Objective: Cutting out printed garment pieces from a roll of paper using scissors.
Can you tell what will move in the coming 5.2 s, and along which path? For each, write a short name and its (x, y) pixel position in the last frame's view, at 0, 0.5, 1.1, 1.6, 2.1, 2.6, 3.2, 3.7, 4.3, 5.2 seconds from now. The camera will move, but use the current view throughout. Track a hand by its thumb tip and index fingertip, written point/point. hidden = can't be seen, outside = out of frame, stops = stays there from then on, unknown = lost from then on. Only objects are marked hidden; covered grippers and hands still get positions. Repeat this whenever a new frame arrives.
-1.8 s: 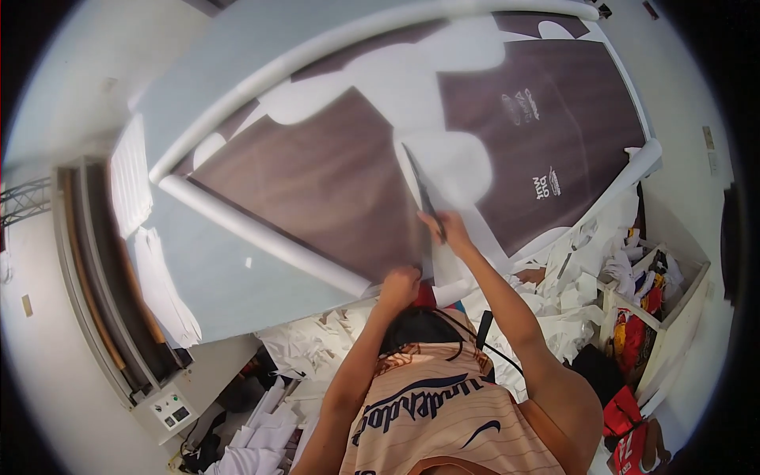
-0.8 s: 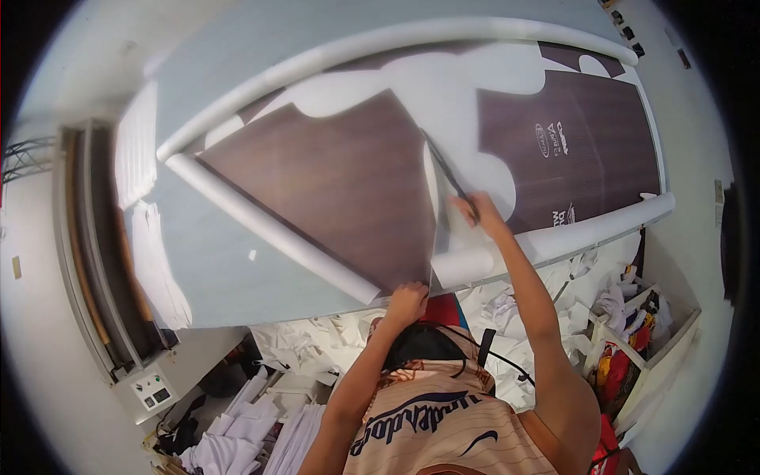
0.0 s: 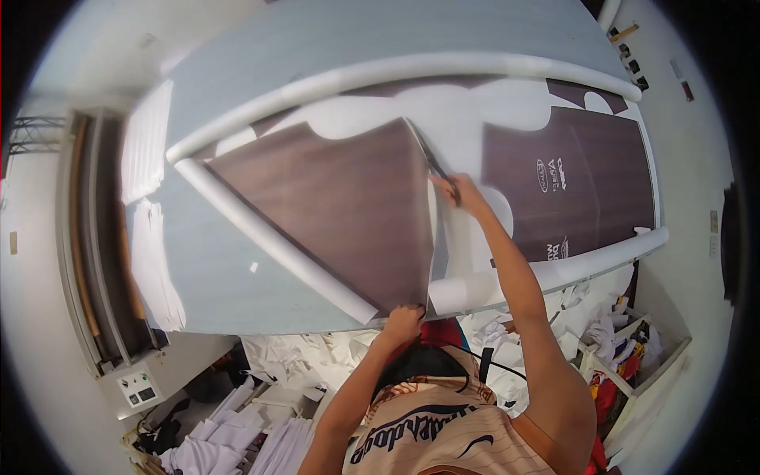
large black scissors: (436, 167) (427, 156) (441, 122) (437, 107) (412, 105) (380, 122) (358, 144) (343, 141) (338, 123) (350, 99)
plain brown garment piece: (338, 208) (333, 210) (316, 186) (329, 189) (334, 190) (317, 185) (309, 188) (305, 194) (314, 189) (310, 221)
left hand: (421, 318)/(421, 314) (419, 320)/(416, 316) (422, 137)/(408, 145) (413, 142)/(409, 147) (414, 141)/(411, 146) (400, 153)/(399, 165) (369, 184)/(365, 187) (355, 181)/(346, 177) (332, 202)/(316, 197) (272, 260)/(247, 257)
right hand: (433, 179)/(448, 192) (423, 168)/(441, 181) (456, 130)/(471, 134) (458, 111)/(468, 104) (435, 107)/(443, 96) (396, 128)/(412, 122) (365, 156)/(384, 164) (345, 152)/(363, 162) (350, 124)/(369, 135) (349, 108)/(364, 97)

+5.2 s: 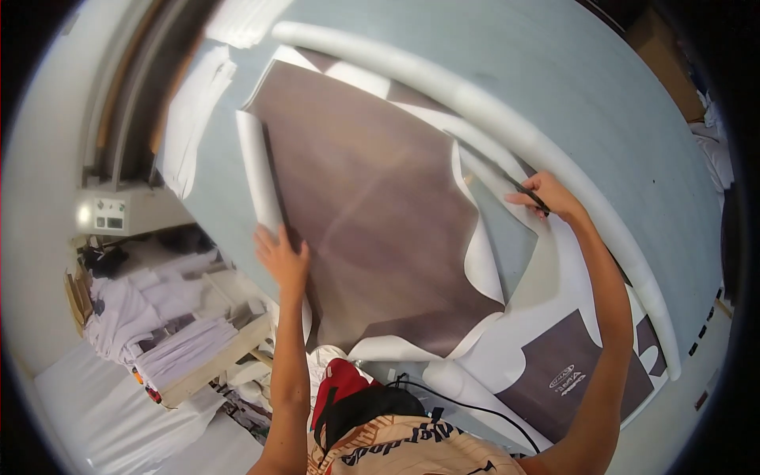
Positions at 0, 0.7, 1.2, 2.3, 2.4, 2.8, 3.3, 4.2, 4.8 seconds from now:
large black scissors: (520, 188) (485, 154) (464, 142) (379, 99) (379, 100) (392, 103) (378, 97) (337, 74) (323, 66)
plain brown garment piece: (368, 214) (372, 212) (360, 203) (313, 178) (315, 178) (315, 173) (313, 172) (304, 171) (298, 170)
left hand: (302, 243)/(280, 224) (315, 172)/(295, 152) (282, 179)/(274, 152) (259, 172)/(252, 155) (260, 173)/(250, 157) (256, 180)/(243, 164) (250, 187)/(236, 171) (248, 187)/(233, 173) unknown
right hand: (509, 196)/(533, 203) (482, 170)/(511, 176) (464, 160)/(483, 165) (372, 108)/(396, 113) (373, 107)/(397, 115) (388, 112)/(407, 118) (372, 107)/(393, 111) (327, 82)/(350, 86) (313, 72)/(334, 77)

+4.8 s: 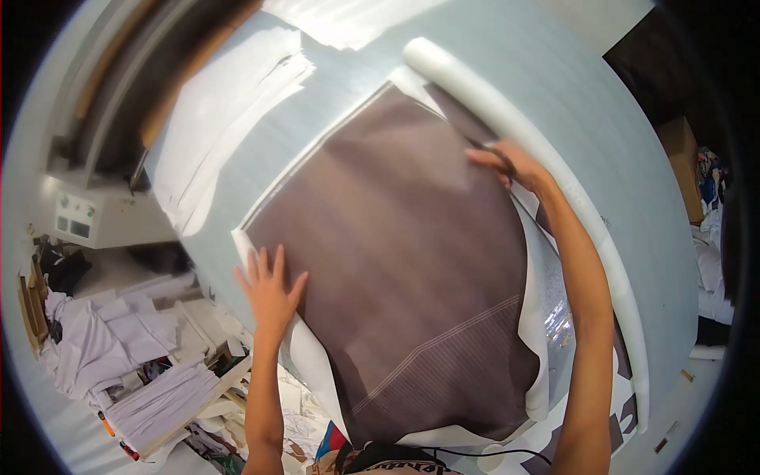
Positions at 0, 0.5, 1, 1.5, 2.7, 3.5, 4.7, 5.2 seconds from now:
large black scissors: (484, 150) (464, 136) (445, 91) (564, 399) outside outside outside outside
plain brown garment piece: (394, 269) (393, 267) (380, 277) (375, 295) (392, 363) outside outside outside
printed paper sheet with logos: (620, 404) (620, 404) (620, 404) (620, 404) (620, 404) (620, 404) (620, 404) (568, 465)
right hand: (469, 151)/(493, 171) (442, 131)/(463, 152) (446, 116)/(466, 137) (537, 421)/(533, 436) outside outside outside outside

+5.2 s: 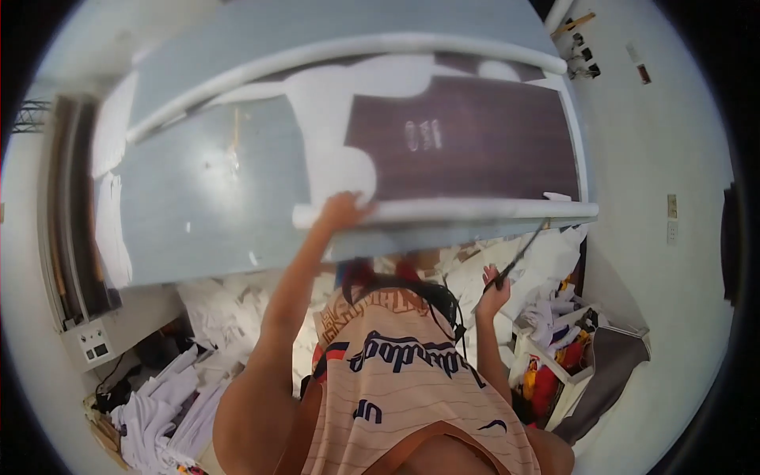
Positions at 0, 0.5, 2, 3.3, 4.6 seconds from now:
large black scissors: (514, 261) (445, 285) (452, 293) (425, 263) (395, 293)
printed paper sheet with logos: (433, 137) (433, 159) (430, 179) (414, 159) (435, 171)
left hand: (373, 206)/(360, 193) (361, 274)/(362, 258) (433, 263)/(432, 264) (420, 274)/(421, 272) (350, 270)/(331, 263)
right hand: (494, 272)/(493, 269) (429, 306)/(431, 309) (454, 308)/(462, 316) (441, 274)/(454, 269) (397, 313)/(405, 316)

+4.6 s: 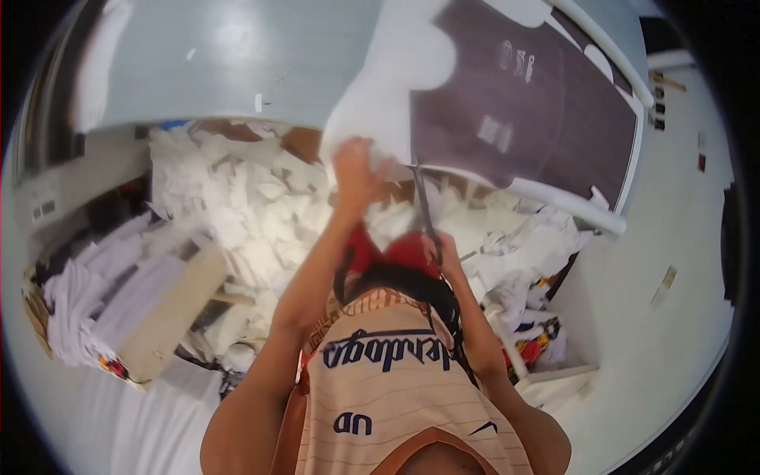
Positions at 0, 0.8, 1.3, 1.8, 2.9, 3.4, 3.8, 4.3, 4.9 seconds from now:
large black scissors: (425, 211) (429, 211) (433, 204) (429, 204) (431, 186) (444, 137) (450, 93) (446, 55) (452, 44)
printed paper sheet with logos: (505, 107) (508, 114) (507, 104) (509, 107) (507, 109) (519, 93) (528, 86) stops
left hand: (388, 157)/(367, 139) (419, 171)/(420, 164) (414, 183)/(415, 175) (413, 170)/(410, 165) (416, 176)/(411, 175) (422, 187)/(414, 185) (436, 199)/(427, 195) (411, 184)/(402, 180) (406, 186)/(398, 179)
right hand: (419, 237)/(425, 245) (417, 234)/(425, 248) (426, 225)/(432, 242) (418, 233)/(426, 247) (432, 205)/(425, 222) (434, 160)/(436, 174) (434, 106)/(429, 124) (427, 55)/(423, 74) (434, 41)/(433, 66)

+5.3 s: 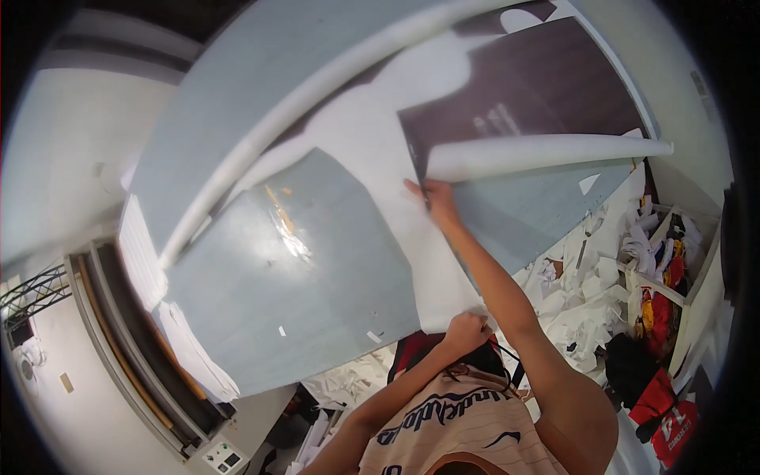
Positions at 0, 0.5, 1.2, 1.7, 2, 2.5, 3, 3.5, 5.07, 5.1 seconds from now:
large black scissors: (420, 176) (501, 256) (654, 113) (661, 79) (687, 101) (700, 163) outside outside (574, 3) (574, 2)
printed paper sheet with logos: (493, 109) (490, 114) (489, 100) (489, 100) (489, 100) (489, 100) (489, 100) (494, 108) (521, 94) (522, 94)
left hand: (486, 329)/(478, 327) (496, 305)/(484, 306) (643, 196)/(630, 199) (699, 150)/(692, 142) unknown
right hand: (405, 185)/(420, 202) (516, 278)/(529, 281) (661, 140)/(663, 142) (664, 95)/(666, 99) (695, 120)/(694, 117) (710, 161)/(706, 158) (591, 3)/outside outside (586, 3)/(588, 1) (586, 3)/(588, 1)

